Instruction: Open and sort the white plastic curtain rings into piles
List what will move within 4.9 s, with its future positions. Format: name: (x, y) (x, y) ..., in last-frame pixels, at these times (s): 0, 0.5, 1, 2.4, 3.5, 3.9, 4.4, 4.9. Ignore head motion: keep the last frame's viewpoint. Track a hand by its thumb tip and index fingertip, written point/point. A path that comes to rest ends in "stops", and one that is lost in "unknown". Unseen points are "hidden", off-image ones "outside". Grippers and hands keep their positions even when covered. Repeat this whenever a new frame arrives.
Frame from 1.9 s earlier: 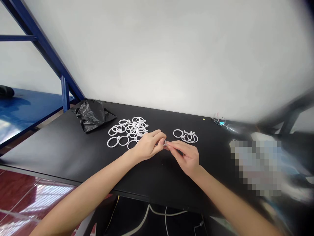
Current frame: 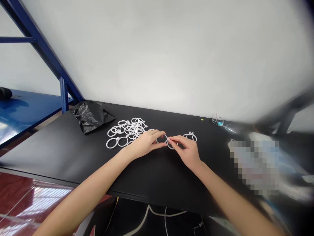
left hand: (166, 145)/(167, 136) (167, 143)/(165, 139) (165, 142)/(162, 142) (165, 136)/(167, 142) (166, 140)/(167, 145) (164, 140)/(168, 140) (165, 138)/(169, 138) (165, 136)/(164, 145)
right hand: (170, 141)/(167, 140) (169, 142)/(168, 140) (169, 143)/(166, 141) (166, 147)/(166, 135) (168, 147)/(165, 136) (171, 143)/(166, 141) (169, 143)/(167, 142) (169, 145)/(167, 146)

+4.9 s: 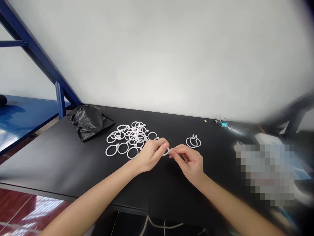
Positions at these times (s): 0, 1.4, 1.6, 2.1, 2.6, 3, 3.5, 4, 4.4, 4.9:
white plastic curtain ring: (191, 142) (165, 148) (164, 149) (157, 145) hidden hidden hidden hidden hidden hidden
white plastic curtain ring: (196, 142) (196, 142) (196, 142) (196, 142) (174, 153) (171, 148) (166, 149) (166, 146) (166, 150) (166, 150)
left hand: (168, 143)/(167, 152) (172, 149)/(173, 149) (172, 148)/(169, 152) (164, 139)/(161, 139) (174, 158)/(171, 147) (168, 148)/(175, 149) (170, 143)/(173, 144) (167, 144)/(173, 142) (168, 146)/(169, 150) (168, 145)/(167, 149)
right hand: (172, 152)/(170, 154) (173, 151)/(171, 148) (171, 153)/(171, 152) (188, 142)/(183, 138) (177, 148)/(176, 148) (174, 144)/(172, 141) (173, 150)/(171, 146) (170, 151)/(171, 149) (169, 154)/(167, 152) (168, 154)/(168, 149)

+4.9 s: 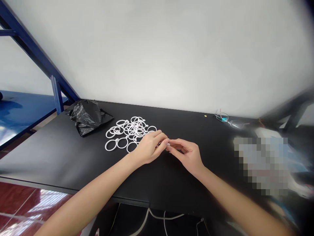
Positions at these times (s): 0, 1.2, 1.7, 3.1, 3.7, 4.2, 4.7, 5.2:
pile of white curtain rings: (130, 133) (134, 131) (156, 136) (171, 138) (169, 140) stops
left hand: (167, 139)/(166, 143) (136, 142)/(137, 119) (157, 144)/(159, 126) (160, 145)/(163, 126) (154, 128)/(156, 124) (153, 126)/(155, 124) (153, 126)/(155, 124) (158, 136)/(164, 128)
right hand: (168, 148)/(167, 143) (136, 144)/(136, 119) (157, 146)/(156, 125) (176, 142)/(175, 129) (177, 141)/(174, 133) (176, 143)/(173, 135) stops

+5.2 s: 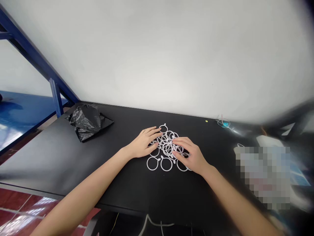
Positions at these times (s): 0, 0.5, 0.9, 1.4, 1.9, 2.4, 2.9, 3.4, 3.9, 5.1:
bunch of white curtain rings: hidden hidden (149, 139) (149, 141) (146, 140) (144, 144) (155, 130) (152, 134) (155, 136) (163, 139)
left hand: (157, 144)/(164, 135) (158, 143)/(161, 136) (153, 134)/(151, 130) (148, 138)/(151, 134) (147, 135)/(148, 134) (142, 140)/(147, 140) (154, 128)/(159, 128) (151, 131)/(159, 135) (153, 132)/(161, 133) (159, 135)/(169, 138)
right hand: (174, 152)/(171, 145) (175, 149)/(172, 143) (178, 146)/(175, 141) (178, 146)/(174, 142) (178, 146)/(175, 142) (179, 145)/(175, 142) stops

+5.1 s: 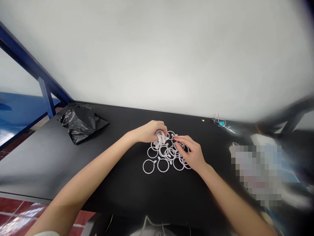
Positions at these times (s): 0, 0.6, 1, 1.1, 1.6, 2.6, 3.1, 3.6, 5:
bunch of white curtain rings: (159, 139) (159, 131) (157, 131) (157, 131) (158, 130) (164, 137) (162, 131) (158, 126) (155, 119)
left hand: (156, 135)/(166, 138) (166, 129)/(177, 127) (160, 126)/(169, 128) (159, 125)/(167, 127) (167, 120)/(169, 117) (171, 128)/(177, 123) (165, 125)/(168, 122) (159, 119)/(160, 118) (172, 116)/(177, 119)
right hand: (177, 144)/(173, 142) (175, 139)/(171, 136) (160, 135)/(160, 138) (161, 130)/(161, 134) (173, 120)/(172, 122) (180, 130)/(174, 128) (163, 144)/(168, 140) (159, 144)/(156, 147) (164, 138)/(166, 115)

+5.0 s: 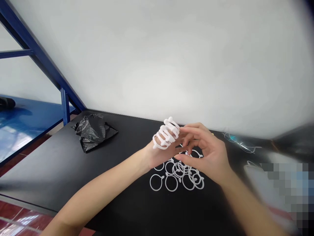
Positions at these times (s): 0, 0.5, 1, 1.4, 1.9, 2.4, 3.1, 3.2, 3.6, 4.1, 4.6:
bunch of white curtain rings: (166, 134) (174, 144) (182, 146) (176, 139) (177, 151) (177, 152) (178, 150) (179, 151) (178, 157) (184, 144) (186, 150)
left hand: (185, 132)/(189, 136) (194, 144)/(202, 147) (181, 152)/(189, 141) (181, 146)/(179, 142) (176, 152)/(189, 145) (174, 151)/(189, 145) (175, 150)/(184, 146) (176, 150)/(183, 147) (180, 152)/(186, 153) (172, 142)/(179, 131) (173, 144)/(165, 149)
right hand: (177, 155)/(180, 131) (170, 157)/(179, 132) (174, 162)/(178, 131) (178, 153)/(182, 137) (173, 146)/(167, 162) (180, 142)/(166, 161) (172, 152)/(166, 165) (175, 153)/(164, 166) (174, 166)/(166, 181) (172, 156)/(174, 164) (174, 158)/(172, 171)

